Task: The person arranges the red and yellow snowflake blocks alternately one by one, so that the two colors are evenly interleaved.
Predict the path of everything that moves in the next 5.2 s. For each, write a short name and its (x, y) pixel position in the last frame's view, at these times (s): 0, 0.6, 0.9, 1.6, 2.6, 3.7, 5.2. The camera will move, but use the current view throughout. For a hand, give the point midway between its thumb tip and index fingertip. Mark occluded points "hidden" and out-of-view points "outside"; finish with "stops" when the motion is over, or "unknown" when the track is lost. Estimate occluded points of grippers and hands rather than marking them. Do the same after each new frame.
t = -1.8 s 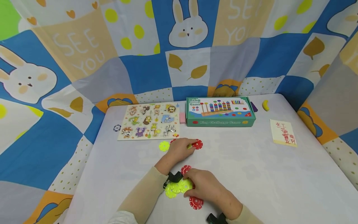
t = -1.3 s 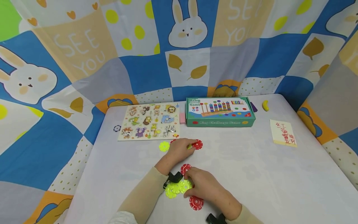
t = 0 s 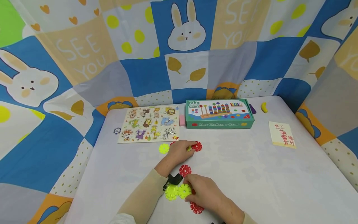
yellow snowflake block: (185, 191) (184, 190) (186, 184) (204, 152) (210, 144) (208, 146) (207, 146)
right hand: (185, 194) (185, 192) (186, 188) (205, 155) (211, 146) stops

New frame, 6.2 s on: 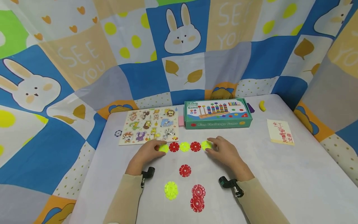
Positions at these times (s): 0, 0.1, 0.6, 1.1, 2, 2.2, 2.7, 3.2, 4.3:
red snowflake block: (185, 170) (185, 170) (185, 170) (185, 171) (185, 170) (185, 171) (185, 171) (183, 166) (168, 156)
right hand: (207, 146) (206, 146) (194, 159) (183, 173) (184, 173) (184, 173) (184, 175) (183, 169) (167, 158)

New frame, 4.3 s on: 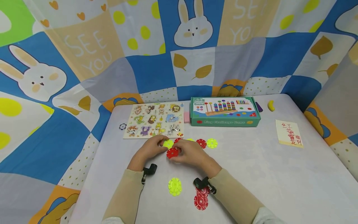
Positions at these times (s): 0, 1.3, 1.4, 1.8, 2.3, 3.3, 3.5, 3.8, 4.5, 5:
yellow snowflake block: (175, 185) (175, 185) (175, 185) (175, 185) (175, 185) (175, 185) (175, 186) (175, 186) (175, 185) (178, 169)
left hand: (169, 145) (169, 145) (168, 146) (166, 151) (168, 156) stops
right hand: (172, 155) (169, 158) (169, 157) (173, 159) (183, 168) (172, 188) (172, 189) (173, 189) (173, 189) (176, 173)

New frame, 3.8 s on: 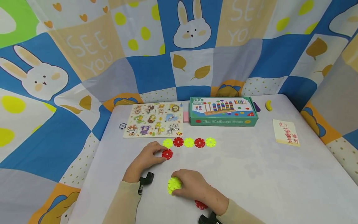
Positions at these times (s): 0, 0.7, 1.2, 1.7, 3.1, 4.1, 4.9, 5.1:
yellow snowflake block: (175, 184) (174, 183) (177, 167) (178, 151) stops
left hand: (167, 156) (167, 155) (167, 155) (167, 155) (167, 155) (167, 155) (176, 150) (178, 152)
right hand: (172, 187) (172, 187) (175, 170) (176, 153) (178, 155) (181, 155) stops

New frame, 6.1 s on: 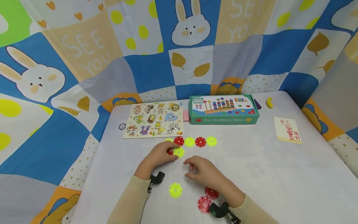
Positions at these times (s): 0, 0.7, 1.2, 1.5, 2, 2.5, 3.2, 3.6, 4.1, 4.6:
red snowflake block: (205, 205) (203, 202) (197, 185) (197, 183) (195, 183) (192, 183) (193, 167) (193, 152) (191, 150) (190, 152)
right hand: (185, 172) (200, 193) (200, 182) (198, 186) (196, 186) (193, 185) (193, 171) (194, 155) (192, 152) (191, 155)

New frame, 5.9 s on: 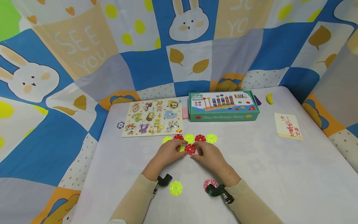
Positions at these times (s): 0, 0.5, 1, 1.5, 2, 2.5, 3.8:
yellow snowflake block: (176, 188) (176, 188) (176, 188) (176, 187) (176, 188) (178, 195) (185, 183)
right hand: (193, 152) (192, 158) (181, 181) (172, 187) (175, 191) (176, 198) (185, 187)

